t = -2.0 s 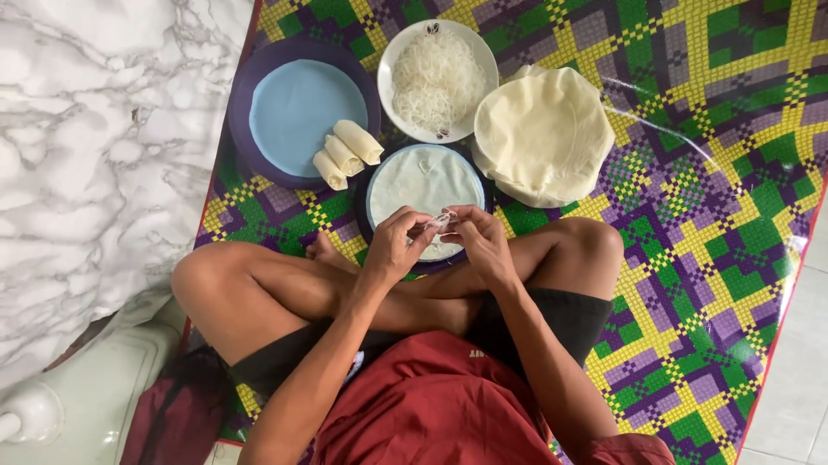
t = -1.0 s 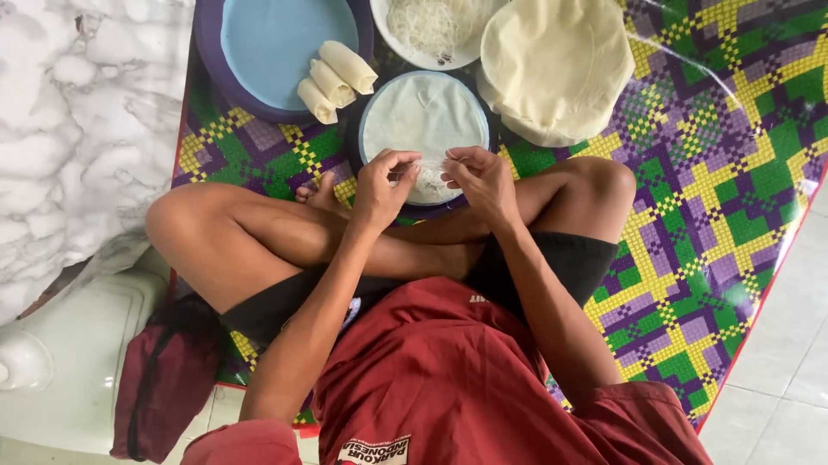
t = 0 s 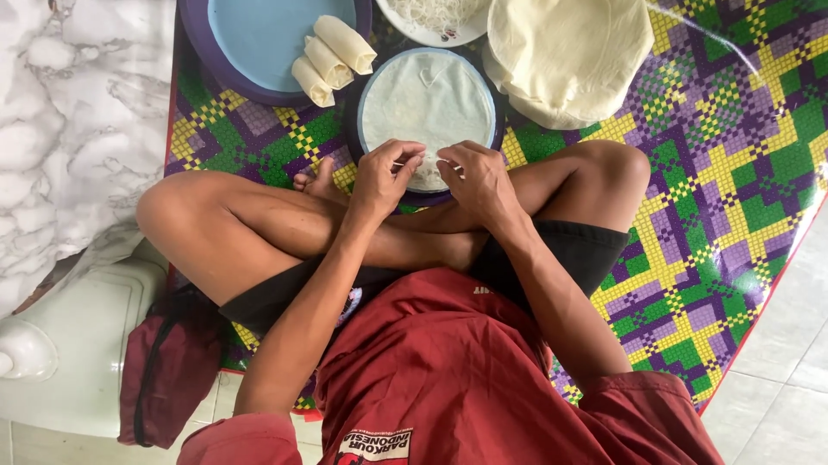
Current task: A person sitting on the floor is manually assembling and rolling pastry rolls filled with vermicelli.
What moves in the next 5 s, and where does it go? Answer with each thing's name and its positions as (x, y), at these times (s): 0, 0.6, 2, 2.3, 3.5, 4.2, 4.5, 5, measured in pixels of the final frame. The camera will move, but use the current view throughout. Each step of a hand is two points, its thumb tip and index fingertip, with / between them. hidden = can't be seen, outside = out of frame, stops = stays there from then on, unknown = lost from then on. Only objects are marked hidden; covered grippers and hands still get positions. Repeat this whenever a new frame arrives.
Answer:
left hand: (417, 156)/(424, 147) (424, 170)/(418, 148) (423, 163)/(416, 165) (425, 168)/(415, 159) (410, 137)/(413, 119) (428, 135)/(420, 136) (429, 107)/(423, 110) (421, 96)/(419, 101)
right hand: (445, 164)/(437, 157) (441, 173)/(440, 150) (450, 169)/(449, 158) (445, 171)/(444, 159) (431, 173)/(426, 165) (455, 137)/(455, 137) (453, 94)/(445, 79) (442, 82)/(447, 89)

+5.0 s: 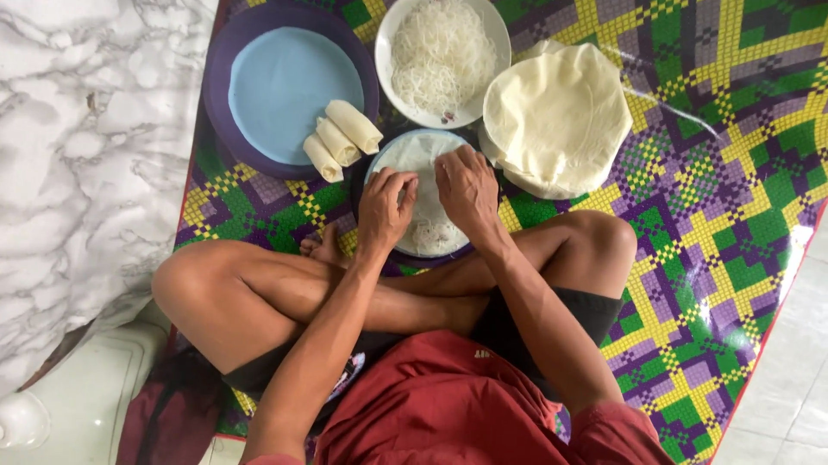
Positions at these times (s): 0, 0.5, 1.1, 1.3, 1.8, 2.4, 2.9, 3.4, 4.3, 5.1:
left hand: (417, 180)/(416, 182) (417, 189)/(418, 188) (417, 184)/(419, 183) (417, 184)/(421, 183) (428, 204)/(436, 184) (421, 218)/(425, 210) (413, 211)/(421, 201) (418, 222)/(425, 202) (420, 236)/(424, 227) (415, 224)/(416, 223)
right hand: (437, 164)/(441, 168) (432, 170)/(441, 162) (444, 163)/(445, 163) (458, 164)/(455, 155) (435, 206)/(434, 196) (459, 174)/(451, 166) (445, 224)/(440, 223) (441, 229)/(430, 205) (444, 236)/(431, 221) (448, 226)/(438, 221)

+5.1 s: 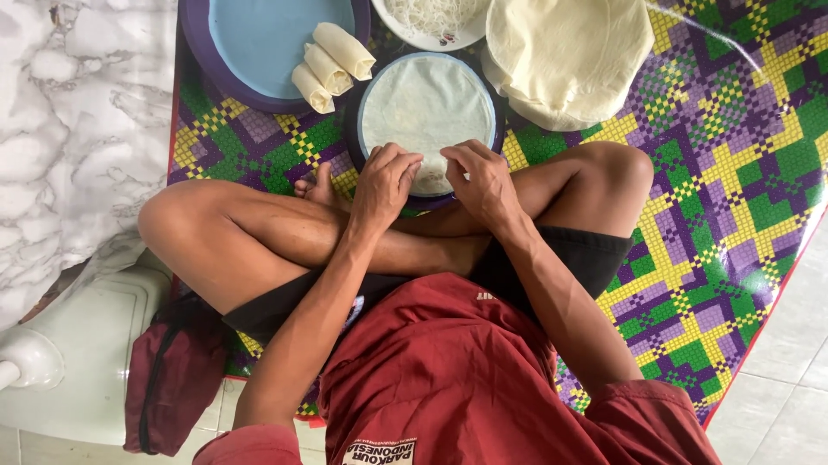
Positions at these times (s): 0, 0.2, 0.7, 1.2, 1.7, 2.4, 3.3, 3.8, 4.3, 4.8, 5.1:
left hand: (419, 160)/(420, 160) (422, 165)/(415, 165) (431, 174)/(421, 159) (422, 173)/(416, 164) (415, 174)/(414, 160) (428, 163)/(426, 146) (423, 156)/(419, 162) (413, 155)/(420, 155) (409, 157)/(422, 145) (412, 158)/(420, 136) (404, 155)/(413, 132)
right hand: (454, 159)/(443, 154) (445, 161)/(439, 154) (446, 178)/(438, 158) (445, 174)/(439, 160) (449, 160)/(444, 155) (437, 164)/(432, 141) (445, 152)/(442, 148) (449, 154)/(442, 149) (442, 157)/(437, 147) (434, 159)/(431, 156) (440, 164)/(431, 160)

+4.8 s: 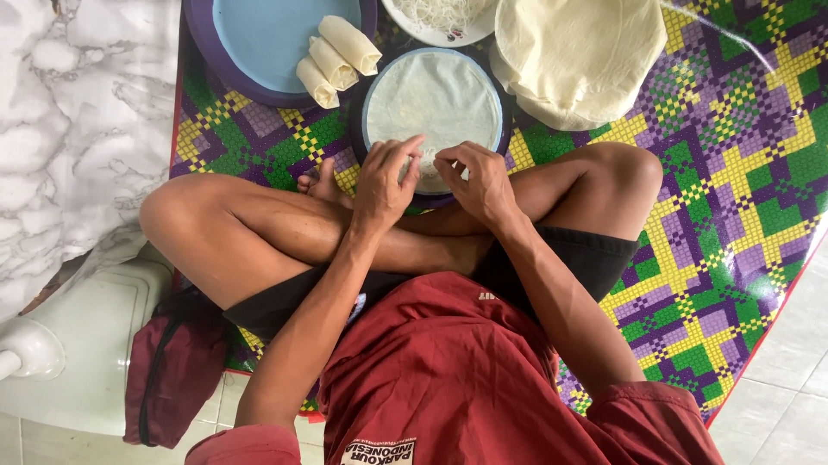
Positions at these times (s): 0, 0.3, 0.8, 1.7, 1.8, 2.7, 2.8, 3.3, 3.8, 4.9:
left hand: (417, 157)/(426, 135) (410, 153)/(419, 131) (411, 152)/(420, 133) (411, 152)/(421, 136) (411, 152)/(421, 136) (427, 171)/(427, 159) (431, 175)/(427, 158) (426, 148)/(419, 155) (435, 135)/(422, 102) (424, 155)/(422, 138)
right hand: (440, 159)/(437, 155) (445, 164)/(436, 160) (443, 159)/(427, 159) (438, 163)/(433, 162) (445, 162)/(434, 158) (452, 174)/(443, 157) (452, 176)/(443, 154) (462, 146)/(455, 137) (450, 145)/(444, 115) (459, 158)/(442, 137)

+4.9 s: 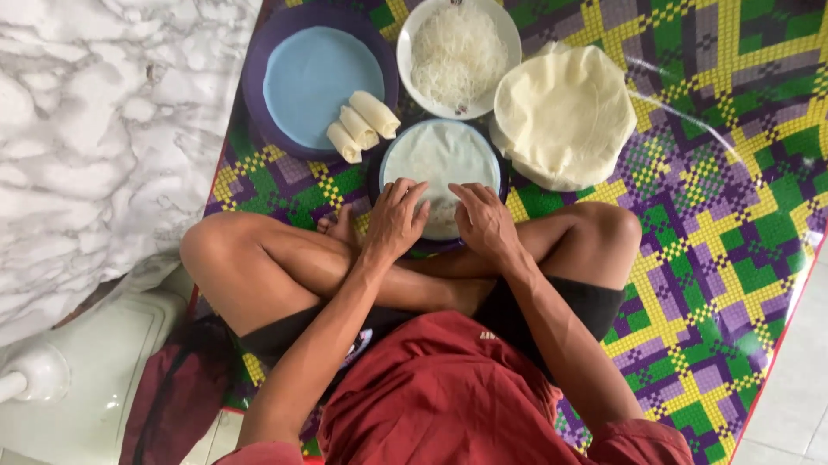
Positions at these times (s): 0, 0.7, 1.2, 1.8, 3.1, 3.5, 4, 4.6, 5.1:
single thin round pastry wrapper: (440, 177) (436, 166) (440, 166) (439, 167) (442, 173) (439, 171) (443, 172) (438, 163) (436, 159)
left hand: (429, 200)/(428, 186) (431, 213)/(428, 201) (431, 198)/(431, 200) (431, 196)/(432, 198) (427, 178)/(426, 166) (430, 180)/(425, 156) (422, 179)/(415, 154) (434, 217)/(431, 188) (428, 205)/(429, 197)
right hand: (461, 205)/(446, 186) (448, 216)/(445, 199) (455, 198)/(452, 198) (452, 205)/(454, 205) (454, 182)/(460, 182) (451, 185)/(448, 163) (474, 174)/(472, 152) (449, 217)/(447, 191) (451, 212)/(445, 200)

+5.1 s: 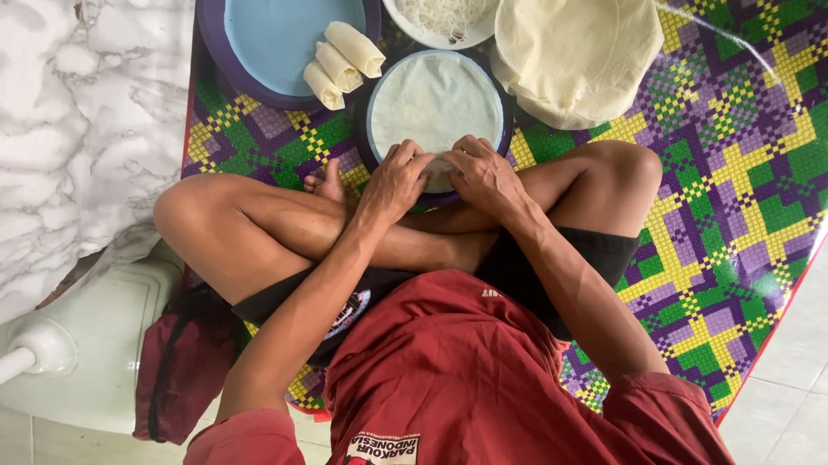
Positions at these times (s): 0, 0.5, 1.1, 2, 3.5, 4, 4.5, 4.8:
left hand: (429, 168)/(429, 158) (427, 168)/(421, 160) (428, 161)/(421, 152) (433, 167)/(424, 144) (424, 129)/(437, 96) (435, 73)/(437, 51) (427, 56)/(432, 31) (445, 62)/(432, 14)
right hand: (454, 174)/(446, 161) (456, 169)/(451, 163) (458, 164)/(451, 150) (459, 157)/(452, 148) (453, 129)/(462, 141) (460, 52)/(470, 42) (463, 25)/(458, 22) (451, 37)/(448, 28)

